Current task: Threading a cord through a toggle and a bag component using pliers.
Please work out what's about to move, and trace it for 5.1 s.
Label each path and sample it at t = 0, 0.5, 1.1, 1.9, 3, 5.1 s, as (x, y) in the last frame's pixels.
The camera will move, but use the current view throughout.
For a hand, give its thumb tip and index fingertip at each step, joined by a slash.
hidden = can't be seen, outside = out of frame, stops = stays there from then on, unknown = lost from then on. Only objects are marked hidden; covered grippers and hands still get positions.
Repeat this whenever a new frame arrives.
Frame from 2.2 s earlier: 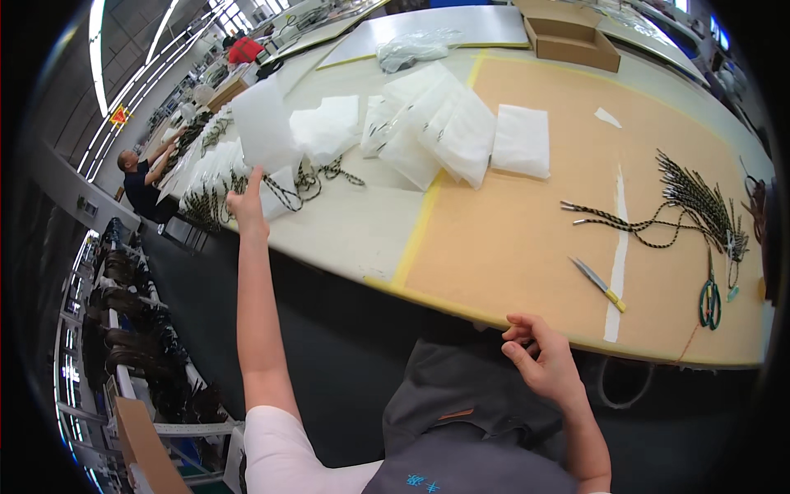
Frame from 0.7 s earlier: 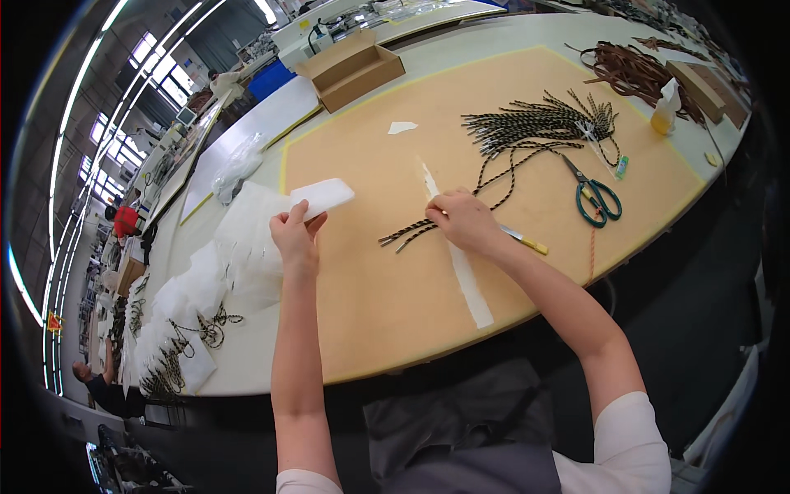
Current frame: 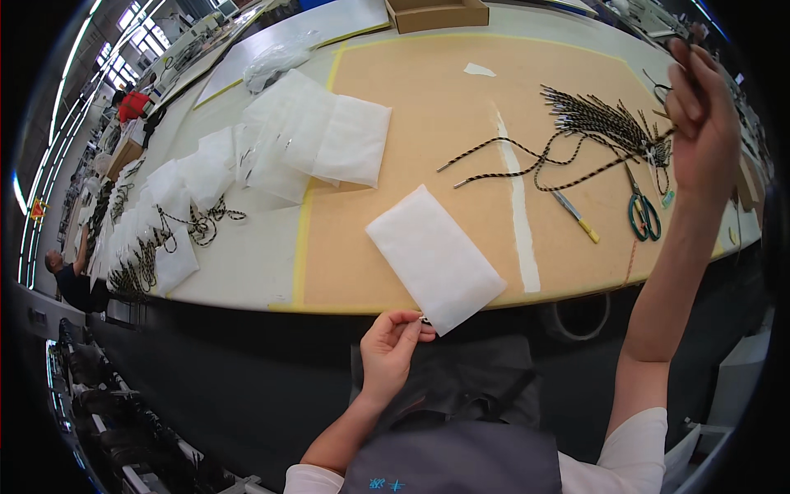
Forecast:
white sleeved pouch: (434, 259) (431, 260) (435, 260) (443, 268) (446, 268) (438, 218)
black and yellow braided cord: (617, 162) (607, 399) (533, 279) (511, 305) (483, 343) (427, 334)
left hand: (415, 325)/(416, 315) (408, 323)/(424, 319) (427, 333)/(431, 330) (410, 338)/(419, 343) (403, 339)/(391, 327) (437, 358)/(452, 354)
right hand: (694, 52)/(672, 33) (725, 333)/(722, 335) (522, 275)/(533, 265) (529, 308)/(529, 302) (451, 340)/(442, 348) (444, 270)/(437, 267)

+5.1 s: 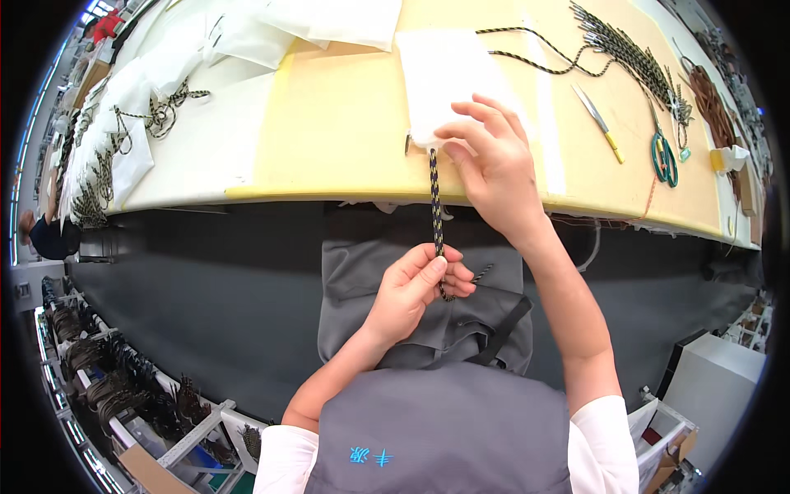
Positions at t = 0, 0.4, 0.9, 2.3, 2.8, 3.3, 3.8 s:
white sleeved pouch: (454, 86) (458, 94) (444, 74) (445, 114) (444, 105) (450, 99) (453, 122)
black and yellow braided cord: (437, 222) (431, 230) (432, 224) (428, 207) (426, 203) (409, 214) (418, 214)
left hand: (436, 261)/(454, 259) (432, 270)/(443, 249) (438, 272)/(449, 255) (424, 222)/(438, 229) (424, 221)/(437, 229) (407, 221)/(405, 208) (409, 223)/(424, 222)
right hand: (458, 145)/(451, 139) (477, 311)/(475, 305) (459, 126)/(458, 92) (463, 187)/(470, 153) (444, 164)/(442, 159) (375, 180)/(367, 173) (449, 235)/(450, 212)

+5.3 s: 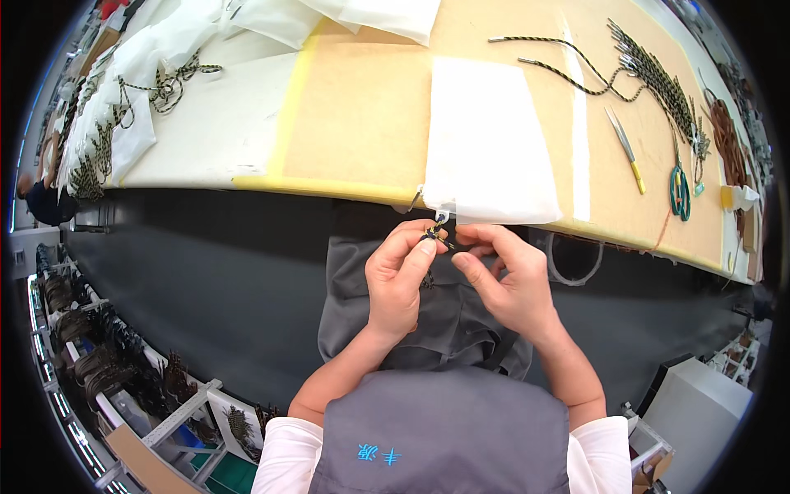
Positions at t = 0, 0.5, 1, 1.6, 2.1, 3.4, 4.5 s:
black and yellow braided cord: (437, 232) (440, 239) (438, 243) (446, 237) (443, 243) (451, 244) (457, 249)
yellow-handled metal tweezers: (626, 149) (626, 149) (626, 149) (626, 149) (626, 149) (626, 149) (475, 275)
left hand: (427, 246)/(441, 249) (430, 247)/(432, 243) (419, 243)/(448, 241) (439, 251)/(437, 244) (438, 254)/(434, 248) (448, 249)/(457, 238) (442, 246)/(462, 239)
right hand: (462, 256)/(467, 232) (463, 259)/(467, 259) (458, 248)/(464, 242) (463, 252)/(467, 247) (463, 256)/(464, 248) (479, 273)/(484, 260) (487, 291)/(462, 296)

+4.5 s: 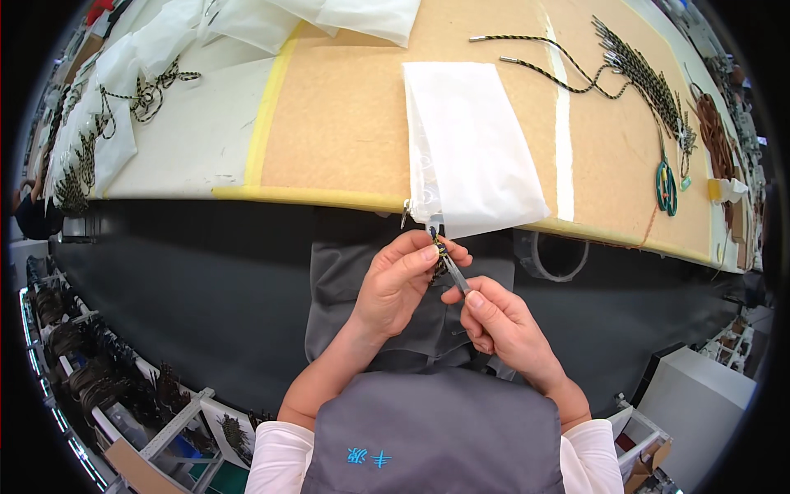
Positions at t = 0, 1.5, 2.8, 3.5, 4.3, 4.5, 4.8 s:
yellow-handled metal tweezers: (459, 279) (461, 289) (459, 258) stops
left hand: (424, 251)/(444, 243) (415, 239)/(437, 240) (421, 237)/(449, 243) (410, 224)/(441, 243) stops
right hand: (471, 295)/(446, 300) (466, 283)/(447, 298) (463, 269)/(458, 253) (467, 277)/(446, 251) stops

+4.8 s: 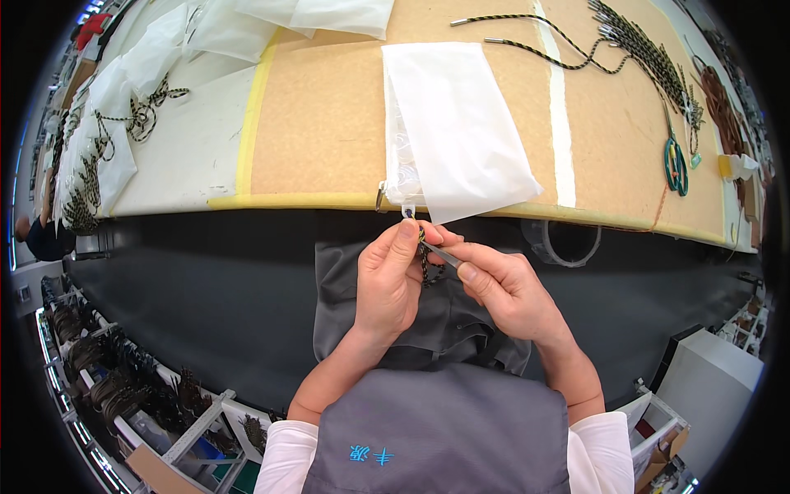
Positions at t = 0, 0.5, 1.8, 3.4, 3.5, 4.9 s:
white sleeved pouch: (454, 128) (455, 129) (456, 122) (465, 110) (467, 111) (459, 106)
black and yellow braided cord: (423, 251) (423, 250) (426, 243) (437, 220) (439, 220) (427, 219)
yellow-handled metal tweezers: (451, 259) (450, 260) (445, 254) (452, 232) (453, 229) (448, 233)
left hand: (399, 219)/(436, 239) (397, 220)/(434, 240) (400, 216)/(438, 216) (418, 199)/(456, 208) (418, 197)/(455, 206) (403, 192)/(441, 197)
right hand: (462, 270)/(441, 245) (461, 271)/(441, 248) (458, 264)/(431, 272) (462, 241)/(446, 256) (458, 240)/(443, 253) (455, 249)/(465, 268)

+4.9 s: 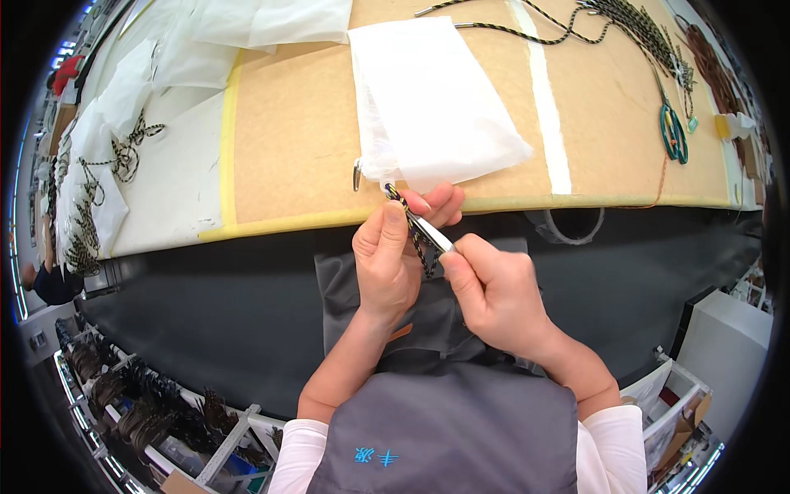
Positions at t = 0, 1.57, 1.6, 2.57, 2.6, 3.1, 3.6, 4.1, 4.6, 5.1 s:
black and yellow braided cord: (413, 228) (429, 242) (429, 242) (431, 251) (431, 250) (429, 234) (434, 224) (455, 235) (480, 244) (455, 276)
yellow-handled metal tweezers: (437, 240) (500, 256) (498, 255) (451, 270) (451, 270) (446, 258) (464, 211) (466, 216) (463, 220) (457, 221)
left hand: (385, 204)/(425, 203) (396, 221)/(451, 215) (396, 222)/(451, 216) (405, 224)/(441, 220) (406, 224)/(441, 220) (405, 222)/(442, 216) (387, 235)/(405, 218) (428, 221)/(436, 215) (430, 223)/(427, 219) (428, 227)/(429, 223)
right hand: (445, 256)/(460, 273) (514, 260)/(487, 277) (514, 258)/(487, 273) (468, 271)/(449, 300) (468, 271)/(449, 299) (462, 261)/(451, 287) (437, 248)/(462, 221) (440, 235)/(451, 216) (447, 232)/(457, 225) (443, 240)/(449, 220)

